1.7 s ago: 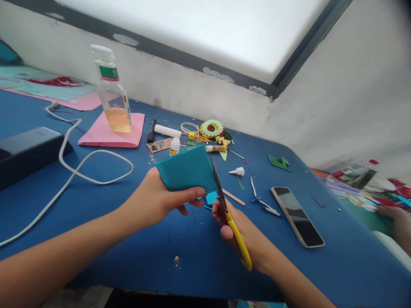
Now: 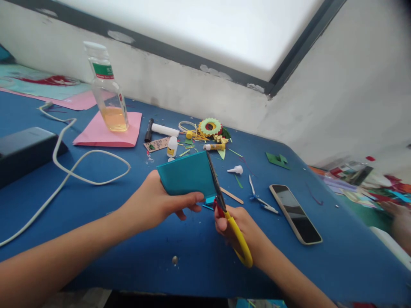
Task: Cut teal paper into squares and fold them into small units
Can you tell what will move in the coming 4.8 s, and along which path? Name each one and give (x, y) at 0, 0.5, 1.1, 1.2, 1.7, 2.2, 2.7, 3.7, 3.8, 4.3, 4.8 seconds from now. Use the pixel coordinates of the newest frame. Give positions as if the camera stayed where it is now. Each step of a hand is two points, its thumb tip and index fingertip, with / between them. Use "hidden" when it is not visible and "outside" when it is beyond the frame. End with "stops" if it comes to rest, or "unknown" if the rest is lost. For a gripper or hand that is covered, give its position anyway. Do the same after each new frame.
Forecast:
folded teal paper: (187, 175) (189, 177) (189, 178) (189, 177) (189, 178) (189, 180) (191, 174) (201, 191) (206, 187) (212, 183) (214, 175)
scissors with yellow and red handles: (223, 206) (225, 207) (224, 209) (224, 208) (223, 209) (228, 203) (226, 204) (244, 198) (249, 197) (253, 199) (237, 200)
left hand: (208, 197)/(202, 191) (208, 201)/(202, 194) (208, 201)/(203, 196) (208, 201)/(203, 196) (210, 202)/(204, 196) (209, 203)/(205, 196) (211, 185)/(208, 192) (212, 202)/(204, 196) (208, 193)/(198, 164) (204, 204)/(207, 173) (194, 195)/(204, 160)
right hand: (211, 218)/(215, 230) (231, 228)/(210, 214) (222, 220)/(216, 225) (220, 219)/(217, 226) (222, 223)/(217, 232) (219, 219)/(214, 217) (223, 219)/(212, 217) (216, 203)/(219, 215) (220, 200)/(223, 214) (222, 202)/(223, 218) (237, 211)/(216, 206)

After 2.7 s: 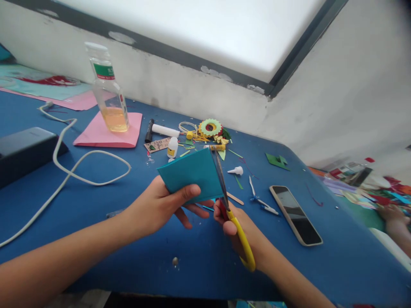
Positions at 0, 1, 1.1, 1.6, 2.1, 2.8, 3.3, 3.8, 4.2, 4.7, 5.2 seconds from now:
folded teal paper: (191, 175) (202, 192) (207, 188) (212, 184) (214, 176) (191, 196) (188, 191) stops
scissors with yellow and red handles: (227, 205) (245, 199) (250, 199) (254, 200) (238, 201) (241, 202) (238, 211) (237, 208) (237, 207) (237, 212) (235, 207)
left hand: (212, 187)/(209, 193) (213, 203)/(204, 197) (209, 194)/(199, 165) (204, 205)/(207, 174) (195, 196)/(205, 161) (194, 183)/(189, 177) (194, 184)/(164, 183) (194, 185)/(160, 186) stops
right hand: (224, 221)/(213, 218) (217, 204)/(219, 216) (221, 201)/(223, 215) (223, 203)/(223, 219) (238, 213)/(216, 207) (239, 210)/(231, 214) (222, 223)/(236, 221) (224, 215)/(242, 219) (232, 216)/(243, 220) (233, 218)/(244, 225) (221, 219)/(242, 226)

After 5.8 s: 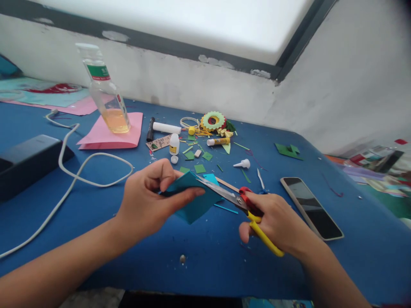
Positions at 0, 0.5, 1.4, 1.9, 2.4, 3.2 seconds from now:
scissors with yellow and red handles: (243, 207) (242, 206) (239, 208) (239, 210) (237, 207) (245, 194)
left hand: (196, 190)/(158, 194) (193, 189)/(158, 193) (197, 190)/(158, 194) (198, 191)/(160, 194) (200, 193)/(162, 195) (199, 184)/(167, 181)
right hand: (225, 225)/(256, 221) (232, 213)/(251, 225) (222, 226)/(251, 221) (226, 219)/(247, 223) (222, 223)/(248, 219) (238, 208)/(242, 212)

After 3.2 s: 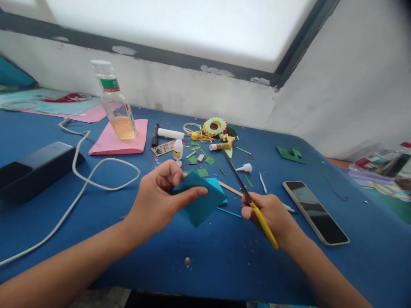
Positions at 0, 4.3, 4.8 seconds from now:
folded teal paper: (198, 197) (198, 156) (186, 144)
scissors with yellow and red handles: (248, 198) hidden (232, 195)
left hand: (204, 188)/(174, 185) (216, 174)/(211, 168) (211, 164)/(205, 160)

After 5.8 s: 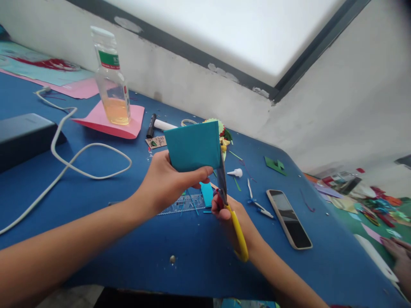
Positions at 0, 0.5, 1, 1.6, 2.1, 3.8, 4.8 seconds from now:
folded teal paper: (193, 146) (193, 147) (189, 149) (191, 155) (191, 156) (197, 175) (197, 176)
left hand: (216, 170)/(208, 167) (217, 170)/(209, 166) (212, 161)/(202, 156) (213, 164)/(203, 164) (214, 164)/(204, 163) (215, 168)/(206, 173) (215, 167)/(203, 175)
right hand: (221, 211)/(212, 213) (225, 213)/(213, 217) (224, 222)/(211, 215) (224, 221)/(211, 216) (222, 215)/(210, 218) (225, 223)/(208, 214) (223, 217)/(210, 224)

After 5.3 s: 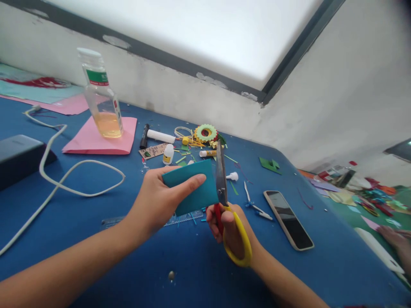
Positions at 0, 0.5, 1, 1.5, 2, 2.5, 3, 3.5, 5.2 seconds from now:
folded teal paper: (192, 186) (198, 197) (209, 181) (201, 178) (191, 167) (191, 170) (192, 169) (194, 172) (201, 182)
scissors with yellow and red handles: (223, 200) (244, 194) (248, 190) (227, 194) (220, 208) (221, 208) (222, 209) (222, 210) (225, 207)
left hand: (202, 182)/(193, 186) (212, 186)/(202, 194) (215, 199)/(214, 184) (211, 195)/(212, 179) (201, 182)/(203, 166) (199, 184)/(203, 168) (202, 185)/(203, 169) (204, 189)/(206, 173) (207, 198)/(214, 182)
right hand: (225, 211)/(207, 221) (211, 205)/(215, 218) (218, 194)/(221, 212) (222, 207)/(210, 210) (213, 228)/(202, 215) (227, 233)/(203, 218) (229, 228)/(208, 226) (226, 231)/(207, 226) (217, 227)/(205, 218)

